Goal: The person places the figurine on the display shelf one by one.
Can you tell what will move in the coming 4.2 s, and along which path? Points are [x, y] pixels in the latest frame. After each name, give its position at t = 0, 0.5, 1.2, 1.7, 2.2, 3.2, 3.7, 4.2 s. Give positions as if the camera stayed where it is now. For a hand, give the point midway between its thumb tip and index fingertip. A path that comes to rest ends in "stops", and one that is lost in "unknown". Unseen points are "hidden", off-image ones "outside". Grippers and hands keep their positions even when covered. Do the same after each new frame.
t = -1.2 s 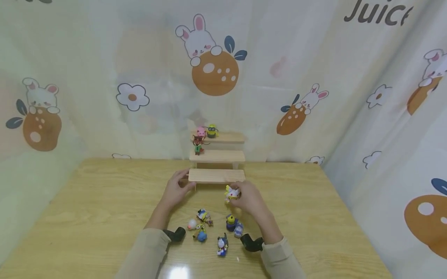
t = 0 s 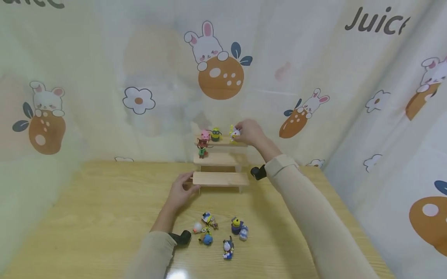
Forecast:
minion figurine in dark blue cape: [237, 226] [237, 226] [237, 226] [237, 226] [237, 226] [237, 226] [236, 212] [234, 207]
right hand: [241, 134] [237, 132] [236, 132] [236, 131] [246, 126] [238, 217] [241, 208] [239, 205]

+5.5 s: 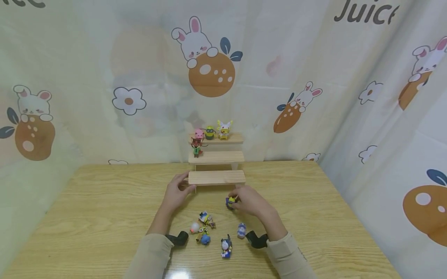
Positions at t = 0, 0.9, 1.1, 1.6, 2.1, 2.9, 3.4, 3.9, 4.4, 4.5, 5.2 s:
minion figurine in dark blue cape: [231, 201] [232, 202] [233, 202] [232, 200] [243, 164] [238, 134] stops
right hand: [237, 199] [239, 199] [239, 198] [238, 196] [249, 160] [244, 130] [242, 130] [242, 130] [243, 130] [243, 130] [245, 167]

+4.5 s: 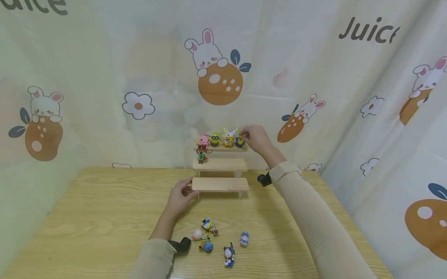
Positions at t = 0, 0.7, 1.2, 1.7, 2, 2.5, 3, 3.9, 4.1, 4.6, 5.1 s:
small light blue figurine: [244, 239] [244, 239] [244, 239] [240, 232] [236, 217] [233, 215] [232, 208] [233, 207] [232, 207] [233, 208] [231, 194]
right hand: [247, 137] [249, 174] [246, 231] [244, 232] [240, 218] [238, 214] [236, 207] [238, 205] [238, 204] [238, 204] [237, 190]

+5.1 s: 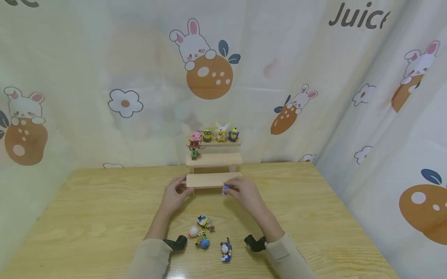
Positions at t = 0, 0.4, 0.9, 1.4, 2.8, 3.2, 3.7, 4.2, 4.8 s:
small light blue figurine: [226, 190] [211, 159] [209, 154] stops
Donald Duck figurine: [205, 223] [205, 223] [205, 223] [205, 223] [205, 223] [205, 223] [203, 222] [210, 218] [221, 199]
right hand: [231, 185] [216, 156] [214, 151] [213, 151] [220, 164] [211, 209] [210, 219] [217, 215] [225, 195]

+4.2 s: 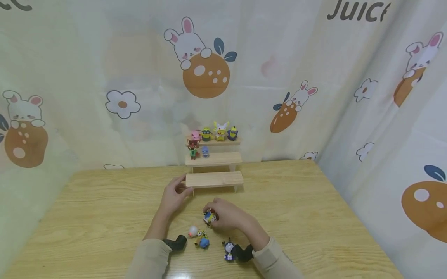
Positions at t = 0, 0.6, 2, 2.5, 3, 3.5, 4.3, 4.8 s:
Donald Duck figurine: [210, 217] [220, 199] [228, 200] [229, 200] [229, 201] [227, 190] [218, 152] [216, 152]
right hand: [216, 214] [224, 194] [233, 194] [234, 196] [234, 196] [234, 184] [224, 146] [223, 145]

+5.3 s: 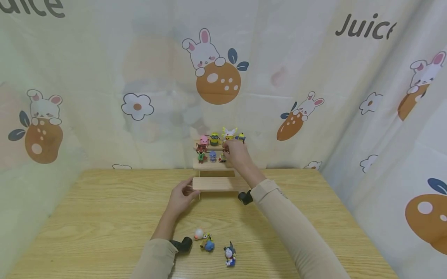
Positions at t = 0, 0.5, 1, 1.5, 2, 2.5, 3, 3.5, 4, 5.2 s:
white and dark blue dog figurine: [230, 255] [230, 255] [230, 255] [230, 255] [229, 251] [231, 224] [234, 210] [233, 212] [237, 208] [238, 206]
right hand: [231, 150] [232, 149] [235, 190] [231, 245] [233, 251] [234, 221] [238, 207] [238, 208] [241, 204] [245, 204]

